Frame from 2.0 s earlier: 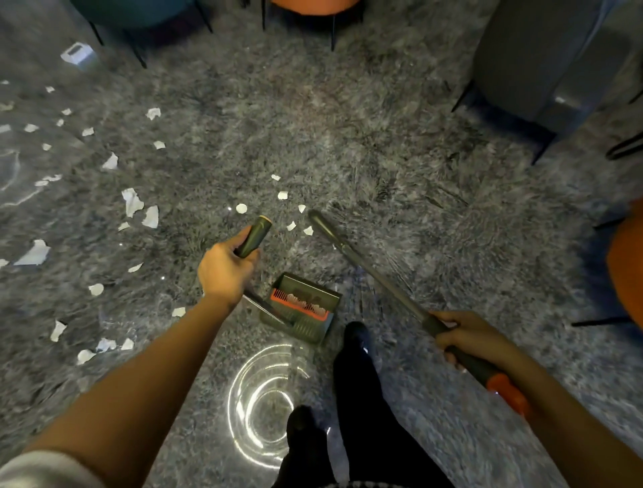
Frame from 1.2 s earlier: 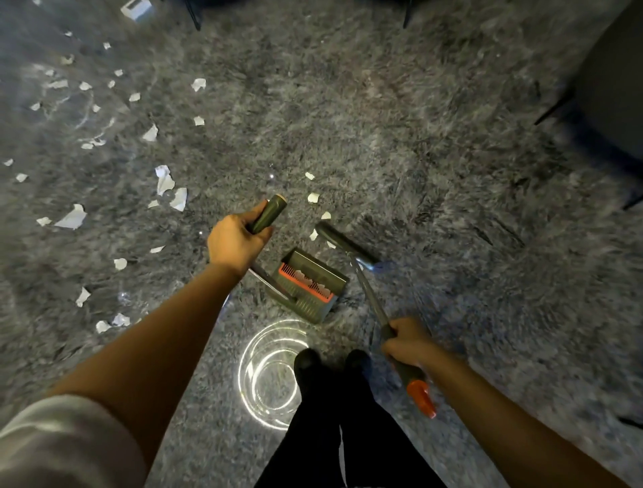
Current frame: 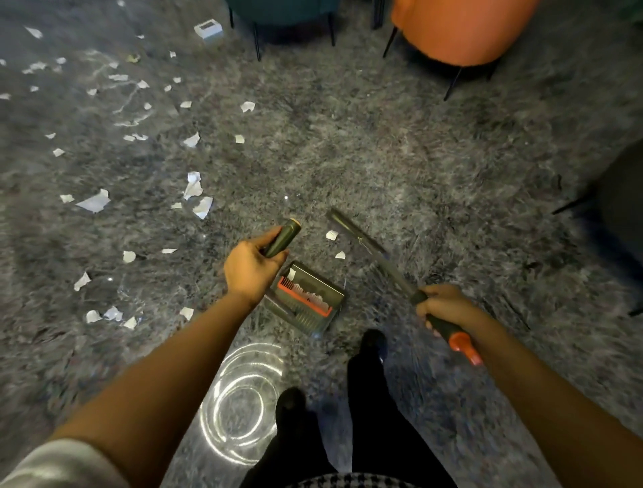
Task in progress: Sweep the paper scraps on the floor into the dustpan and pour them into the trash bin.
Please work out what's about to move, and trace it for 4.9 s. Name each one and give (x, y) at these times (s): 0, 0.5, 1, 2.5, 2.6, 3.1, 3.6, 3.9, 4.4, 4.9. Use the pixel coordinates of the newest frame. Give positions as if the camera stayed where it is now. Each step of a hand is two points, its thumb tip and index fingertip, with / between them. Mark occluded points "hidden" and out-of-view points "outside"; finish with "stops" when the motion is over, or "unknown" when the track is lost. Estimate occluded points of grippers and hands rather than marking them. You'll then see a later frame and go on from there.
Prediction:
green long-handled dustpan with orange comb: (304, 299) (352, 231) (346, 235) (335, 263) (336, 266) (337, 268) (352, 293) (362, 300) (368, 315) (305, 383)
broom with orange-tipped handle: (394, 275) (408, 199) (403, 233) (402, 271) (408, 273) (417, 252) (448, 275) (447, 309) (464, 302) (355, 288)
left hand: (286, 251)/(278, 226) (325, 199)/(315, 178) (321, 201)/(312, 180) (312, 207)/(302, 188) (307, 211)/(298, 190) (308, 214)/(298, 194) (318, 250)/(303, 228) (324, 253)/(310, 234) (320, 279)/(302, 257) (180, 399)/(145, 388)
right hand: (421, 318)/(412, 307) (430, 223)/(420, 223) (433, 272)/(417, 247) (468, 309)/(445, 300) (478, 303)/(446, 293) (490, 289)/(455, 271) (501, 320)/(496, 316) (521, 358)/(492, 338) (564, 345)/(508, 312) (421, 313)/(388, 293)

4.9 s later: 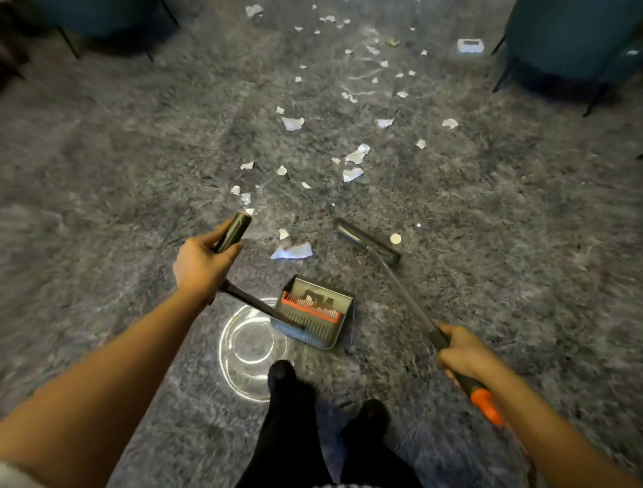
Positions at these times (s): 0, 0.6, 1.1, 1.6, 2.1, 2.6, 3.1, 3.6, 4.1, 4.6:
green long-handled dustpan with orange comb: (312, 312) (196, 251) (198, 245) (216, 244) (325, 202) (387, 173) (383, 170) (368, 163) (266, 153) (163, 137)
broom with orange-tipped handle: (406, 295) (298, 235) (272, 267) (308, 260) (424, 222) (458, 215) (426, 217) (438, 183) (342, 133) (255, 112)
long white paper scrap: (293, 252) (293, 252) (253, 264) (265, 267) (341, 244) (375, 236) (373, 236) (362, 230) (289, 221) (221, 213)
left hand: (242, 242)/(233, 219) (174, 206)/(169, 187) (175, 188)/(171, 170) (202, 185)/(198, 166) (324, 145)/(326, 127) (391, 132)/(397, 117) (391, 129)/(396, 114) (348, 121)/(352, 104) (220, 112)/(215, 98) (126, 109)/(123, 92)
right hand: (444, 362)/(430, 325) (319, 276)/(316, 271) (310, 305)/(304, 288) (349, 316)/(345, 289) (438, 280)/(434, 264) (466, 257)/(460, 249) (453, 259)/(444, 255) (477, 222)/(463, 206) (375, 154)/(367, 150) (271, 132)/(265, 122)

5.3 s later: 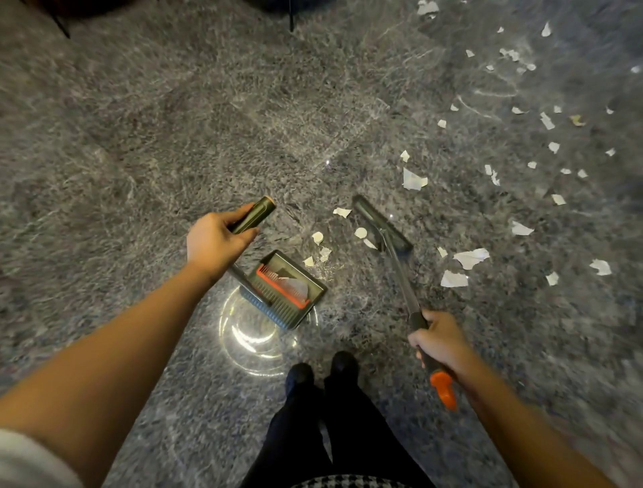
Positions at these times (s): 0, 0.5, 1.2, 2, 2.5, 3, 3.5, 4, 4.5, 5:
green long-handled dustpan with orange comb: (283, 289) (284, 288) (277, 303) (314, 261) (326, 199) (304, 159) (285, 155) (288, 153) (289, 149) (287, 148)
broom with orange-tipped handle: (403, 279) (357, 295) (346, 332) (425, 269) (402, 222) (344, 187) (324, 188) (360, 199) (325, 204) (355, 211)
left hand: (255, 228)/(250, 203) (257, 232)/(254, 205) (258, 242)/(256, 215) (287, 193)/(287, 168) (309, 141)/(313, 119) (308, 101)/(316, 83) (297, 100)/(307, 83) stops
right hand: (413, 345)/(409, 331) (364, 347)/(360, 335) (393, 395)/(375, 366) (453, 327)/(443, 306) (397, 263)/(401, 256) (346, 226)/(344, 221) (342, 235)/(342, 214) (351, 242)/(355, 238) (324, 254)/(324, 245) (351, 261)/(357, 245)

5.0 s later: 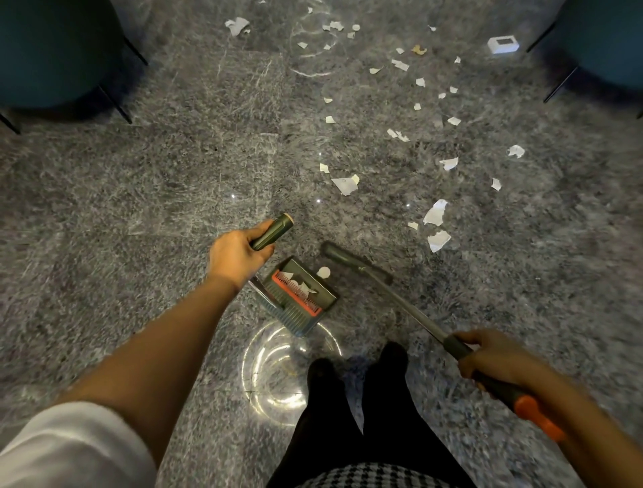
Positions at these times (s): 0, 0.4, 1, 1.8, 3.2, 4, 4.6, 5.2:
green long-handled dustpan with orange comb: (296, 295) (299, 296) (299, 301) (341, 158) (265, 49) (254, 49) (247, 51) (244, 49)
broom with orange-tipped handle: (413, 311) (412, 336) (405, 328) (439, 158) (309, 107) (297, 94) (273, 100) (276, 96)
large triangular paper scrap: (346, 185) (346, 185) (346, 185) (346, 185) (340, 182) (307, 180) (300, 180) (300, 180)
left hand: (272, 246)/(268, 222) (275, 246)/(269, 223) (277, 247)/(269, 221) (304, 111)/(297, 98) (265, 12)/(273, 5) outside (260, 5)/(264, 0) (259, 6)/(265, 2)
right hand: (465, 373)/(444, 343) (461, 406)/(451, 387) (471, 403)/(454, 354) (468, 201)/(461, 196) (292, 127)/(304, 132) (283, 116)/(298, 120) (267, 126)/(270, 125) (264, 125)/(268, 119)

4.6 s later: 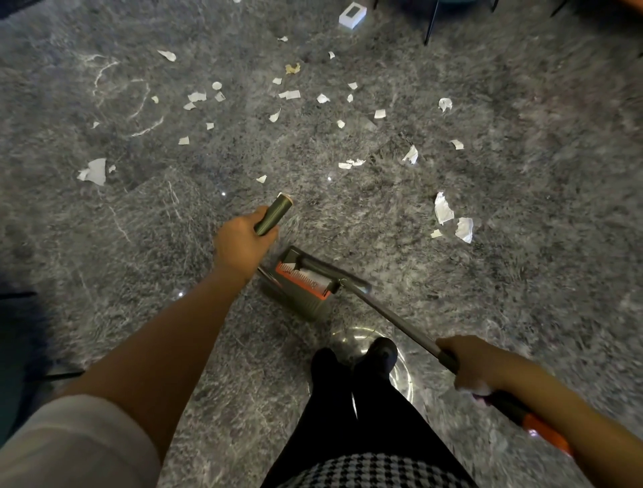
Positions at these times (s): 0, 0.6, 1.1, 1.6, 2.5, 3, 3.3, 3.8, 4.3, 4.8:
green long-handled dustpan with orange comb: (303, 284) (300, 286) (314, 284) (415, 214) (484, 119) (467, 102) (463, 104) (472, 100) (627, 110) outside
broom with orange-tipped handle: (395, 320) (388, 311) (410, 310) (525, 255) (514, 180) (488, 159) (492, 158) (482, 163) (616, 190) outside
large triangular paper scrap: (316, 279) (316, 279) (318, 279) (379, 238) (415, 217) hidden hidden hidden hidden hidden
crumpled white paper scrap: (443, 208) (443, 208) (443, 208) (457, 191) (510, 124) (478, 103) (478, 101) (485, 95) outside outside
left hand: (276, 224)/(268, 210) (278, 226)/(271, 212) (297, 223)/(294, 205) (406, 146)/(403, 125) (500, 72)/(506, 59) (499, 66)/(510, 57) (500, 68)/(503, 67) (503, 69)/(493, 70) outside/(630, 79) outside
right hand: (462, 379)/(439, 362) (434, 368)/(424, 353) (469, 384)/(447, 342) (547, 319)/(541, 286) (501, 218)/(510, 210) (490, 199)/(491, 189) (477, 185)/(476, 188) (472, 192)/(475, 191) (576, 218)/(585, 230) outside

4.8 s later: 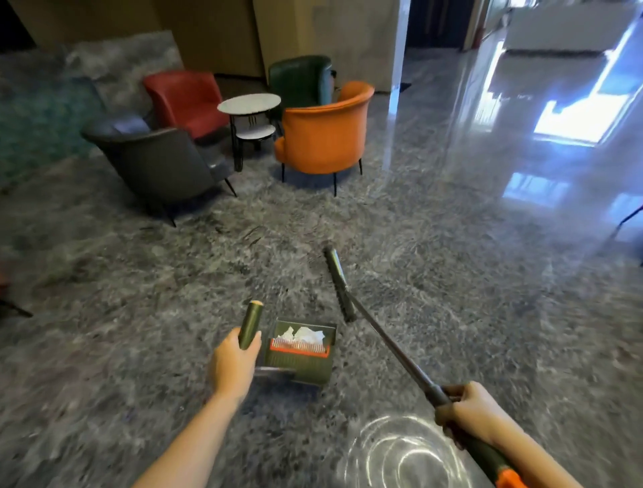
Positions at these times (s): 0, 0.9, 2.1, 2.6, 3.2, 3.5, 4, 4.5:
green long-handled dustpan with orange comb: (299, 353) (434, 132) (431, 61) (408, 48) (374, 41) (359, 38) (337, 38) (326, 38)
broom with orange-tipped handle: (390, 343) (476, 140) (451, 62) (423, 51) (387, 42) (371, 40) (350, 40) (339, 40)
crumpled white paper scrap: (306, 336) (455, 95) (443, 36) (417, 26) (379, 23) (364, 22) (340, 23) (327, 24)
left hand: (258, 331)/(254, 338) (418, 118)/(415, 125) (420, 52)/(418, 57) (398, 42)/(398, 46) (366, 36)/(365, 40) (351, 34)/(351, 37) (331, 34)/(331, 37) (319, 34)/(319, 35)
right hand: (444, 430)/(432, 417) (491, 156)/(492, 150) (460, 68)/(460, 64) (431, 53)/(431, 51) (393, 45)/(393, 43) (377, 41)/(377, 41) (355, 41)/(355, 39) (342, 40)/(342, 38)

